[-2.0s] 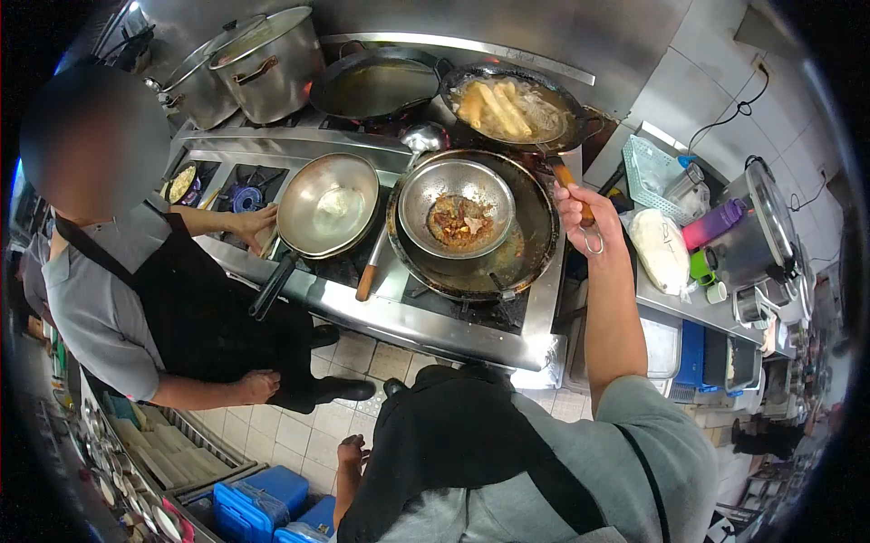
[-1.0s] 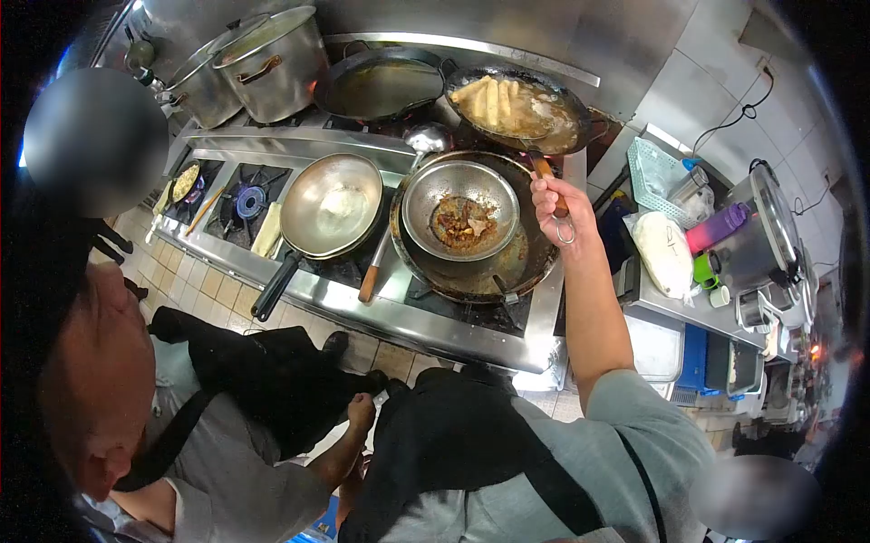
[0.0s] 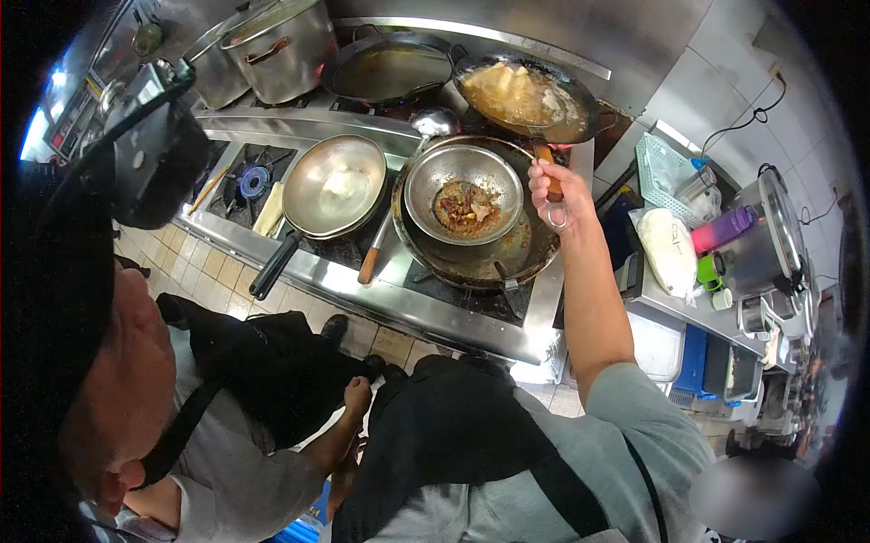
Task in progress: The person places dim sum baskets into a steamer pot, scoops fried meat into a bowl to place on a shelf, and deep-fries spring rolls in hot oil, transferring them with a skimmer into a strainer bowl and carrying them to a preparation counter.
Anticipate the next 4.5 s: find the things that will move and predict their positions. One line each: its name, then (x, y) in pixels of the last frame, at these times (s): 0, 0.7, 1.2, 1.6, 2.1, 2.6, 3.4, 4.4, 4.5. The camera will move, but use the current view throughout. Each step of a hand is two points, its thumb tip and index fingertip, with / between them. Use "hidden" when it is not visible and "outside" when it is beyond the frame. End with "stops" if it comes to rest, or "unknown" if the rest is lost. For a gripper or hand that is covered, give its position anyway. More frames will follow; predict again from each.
wire mesh skimmer with wooden handle: (536, 133) (524, 130) (521, 124) (554, 122) (553, 97) (551, 115) (565, 140) stops
left hand: (362, 379)/(368, 384) (360, 373)/(365, 379) (355, 380)/(359, 384) (349, 380)/(354, 386) (359, 389)/(357, 388) (391, 444)/(393, 445) (410, 466)/(402, 465) (499, 514)/(498, 514) (493, 516)/(489, 515)
right hand: (544, 162)/(541, 167) (534, 155)/(530, 156) (526, 149)/(524, 152) (547, 166)/(548, 169) (566, 170)/(573, 141) (587, 193)/(588, 161) (557, 381)/(556, 387) (481, 396)/(483, 396) (492, 391)/(496, 389)

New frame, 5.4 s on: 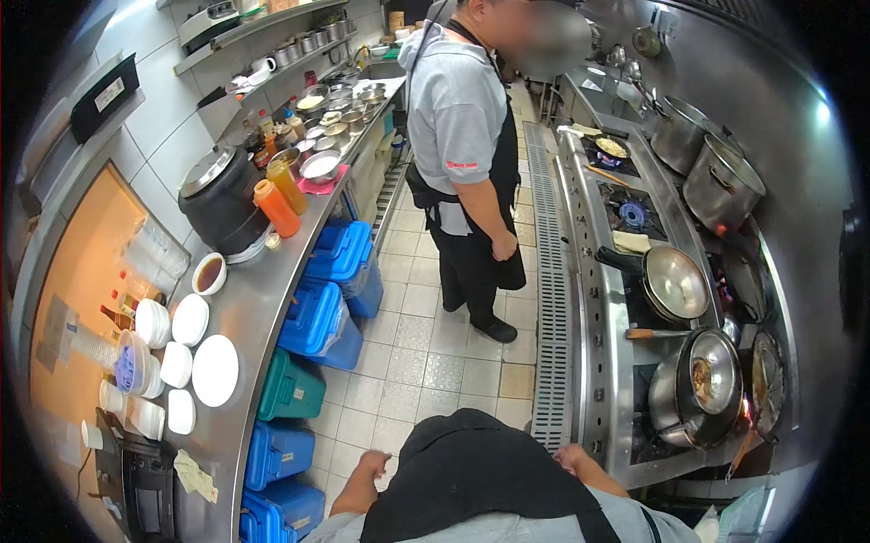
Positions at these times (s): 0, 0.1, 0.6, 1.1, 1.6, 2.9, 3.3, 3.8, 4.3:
wire mesh skimmer with wooden handle: (759, 411) (759, 411) (759, 411) (759, 411) (763, 404) (779, 427) (766, 413) (764, 411) (761, 406)
left hand: (386, 468)/(388, 453) (383, 480)/(395, 464) (414, 447)/(407, 445) (419, 488)/(419, 481) (411, 461)/(406, 462) (466, 420)/(460, 417) (517, 380)/(510, 365) (634, 363)/(638, 337) (435, 426)/(436, 419)
right hand: (555, 452)/(553, 457) (562, 464)/(563, 468) (559, 454)/(558, 454) (639, 453)/(637, 437) (733, 457)/(747, 455) (745, 454)/(748, 452) (750, 440)/(749, 442) (753, 450)/(750, 448) (754, 430)/(752, 428)

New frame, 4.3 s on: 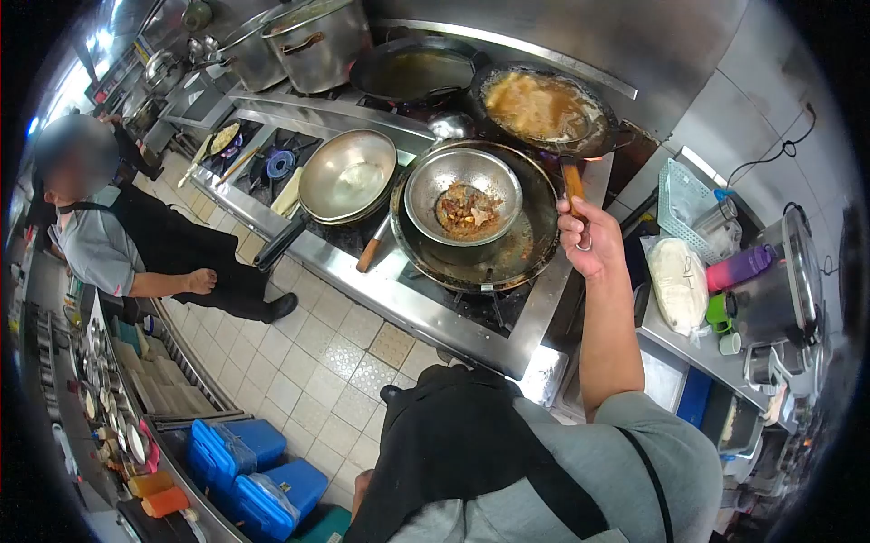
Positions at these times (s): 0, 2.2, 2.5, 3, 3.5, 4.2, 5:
left hand: (380, 469)/(376, 463) (372, 339)/(375, 336) (418, 392)/(415, 389) (472, 433)/(465, 424) (589, 441)/(587, 435) (610, 470)/(610, 468) (639, 528)/(640, 523)
right hand: (579, 200)/(574, 198) (443, 513)/(444, 516) (442, 539)/(442, 540) outside outside outside (535, 519)/(529, 516)

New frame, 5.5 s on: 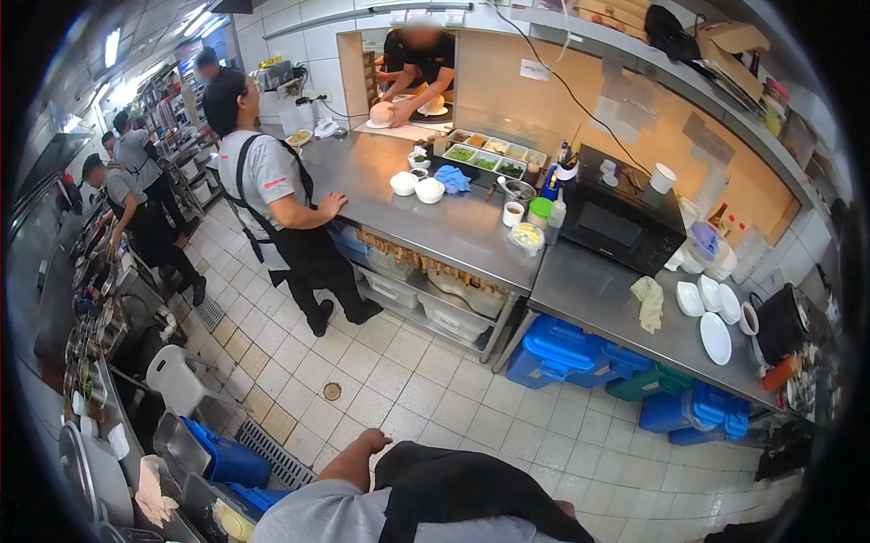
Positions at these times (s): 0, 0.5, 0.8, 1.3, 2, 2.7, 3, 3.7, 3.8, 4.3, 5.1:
left hand: (393, 443)/(381, 445) (447, 447)/(456, 441) (484, 423)/(474, 425) (624, 395)/(621, 390) (601, 423)/(606, 429) (689, 460)/(685, 457) (639, 484)/(639, 482) (672, 532)/(669, 526) (668, 535)/(666, 530) (663, 526)/(659, 520) (663, 534)/(659, 528)
right hand: (544, 512)/(548, 510) (569, 534)/(569, 533) outside outside outside unknown

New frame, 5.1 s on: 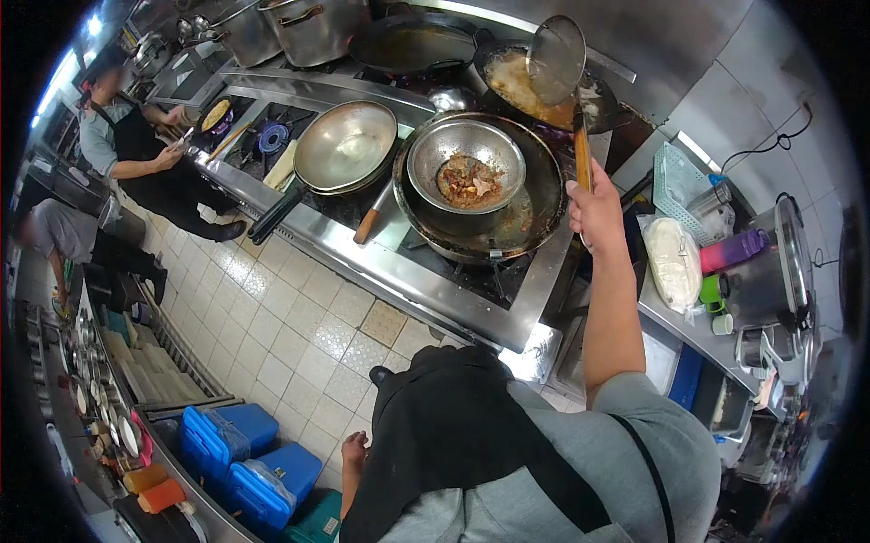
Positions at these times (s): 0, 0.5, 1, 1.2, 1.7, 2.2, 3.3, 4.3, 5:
wire mesh skimmer with wooden handle: (571, 95) (584, 92) (576, 122) (580, 124) (594, 128) (580, 103) (605, 119) (581, 124) (595, 127)
bunch of fried spring rolls: (519, 81) (519, 81) (538, 85) (547, 87) (554, 90) (535, 89) (535, 89) (540, 90) (554, 94)
right hand: (573, 187)/(585, 158) (581, 180)/(592, 153) (594, 171)/(595, 172) (608, 183)/(605, 181) (612, 203)/(610, 189) (577, 194)/(590, 169) (599, 192)/(600, 181) (600, 176)/(594, 172) (614, 200)/(609, 191)

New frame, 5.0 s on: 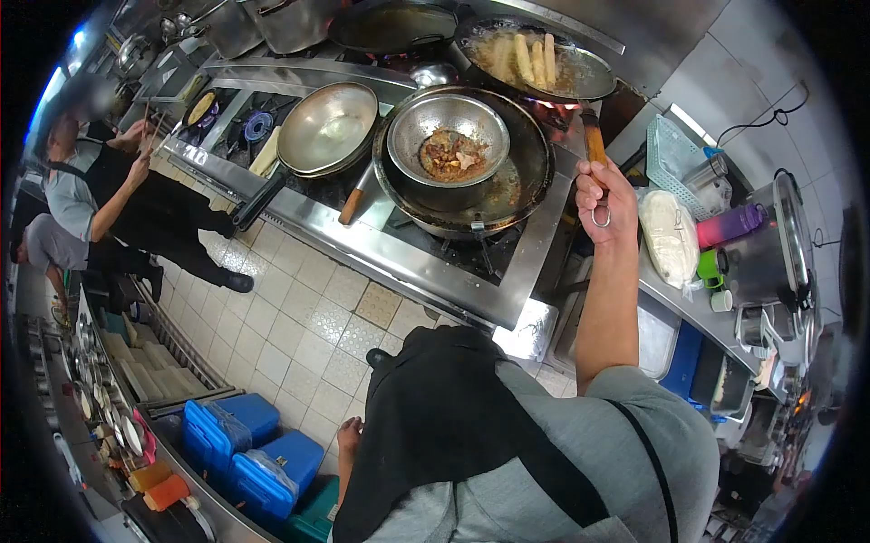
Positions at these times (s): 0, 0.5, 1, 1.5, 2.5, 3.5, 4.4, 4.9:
wire mesh skimmer with wooden handle: (582, 98) (590, 99) (592, 97) (572, 85) (593, 99) (557, 51) (558, 91) (482, 159)
bunch of fried spring rolls: (531, 60) (544, 62) (545, 65) (526, 57) (554, 58) outside (464, 13) (387, 111)
left hand: (358, 418)/(356, 418) (359, 416)/(355, 414) (361, 418)/(356, 414) (359, 414)/(358, 414) (355, 407)/(352, 406) (501, 32)/(506, 25) (312, 76)/(313, 69) (321, 345)/(315, 348)
right hand: (600, 166)/(594, 157) (610, 173)/(605, 162) (600, 163)/(599, 155) (569, 131)/(571, 129) (611, 180)/(605, 160) (573, 178)/(581, 146) (614, 264)/(611, 223) (576, 315)/(566, 262)

